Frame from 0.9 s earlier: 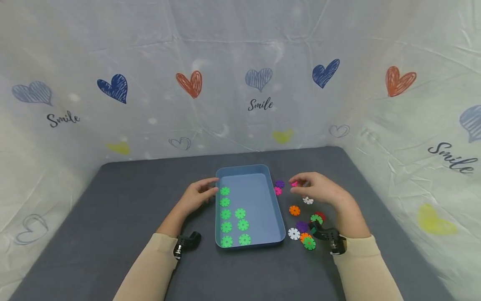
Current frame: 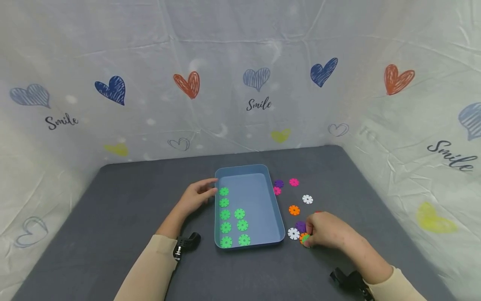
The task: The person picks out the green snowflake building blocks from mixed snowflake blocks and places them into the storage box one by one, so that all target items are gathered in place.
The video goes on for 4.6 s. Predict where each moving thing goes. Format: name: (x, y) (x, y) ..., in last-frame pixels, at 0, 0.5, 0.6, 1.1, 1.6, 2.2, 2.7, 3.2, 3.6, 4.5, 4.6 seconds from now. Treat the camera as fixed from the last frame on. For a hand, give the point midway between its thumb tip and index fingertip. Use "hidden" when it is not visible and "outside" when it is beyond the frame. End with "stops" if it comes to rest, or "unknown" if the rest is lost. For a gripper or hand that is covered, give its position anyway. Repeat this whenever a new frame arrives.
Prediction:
green snowflake block: (307, 240) (304, 213) (303, 198) (261, 172) (241, 195) (240, 203) stops
green snowflake block: (316, 218) (316, 218) (316, 218) (316, 218) (316, 218) (316, 218) (316, 218) (316, 218) (317, 218) (290, 182) (277, 172)
right hand: (306, 243) (300, 213) (297, 200) (258, 172) (238, 195) (238, 201) (246, 189) (284, 185) (316, 217) (285, 182) (272, 173)

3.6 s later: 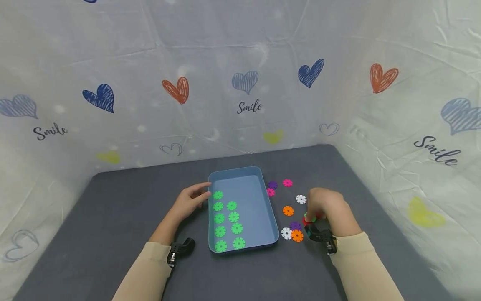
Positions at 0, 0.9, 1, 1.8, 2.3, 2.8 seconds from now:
green snowflake block: (310, 218) (281, 183) (267, 174) (230, 194) stops
right hand: (309, 217) (276, 183) (263, 174) (227, 194) (240, 176) (268, 166)

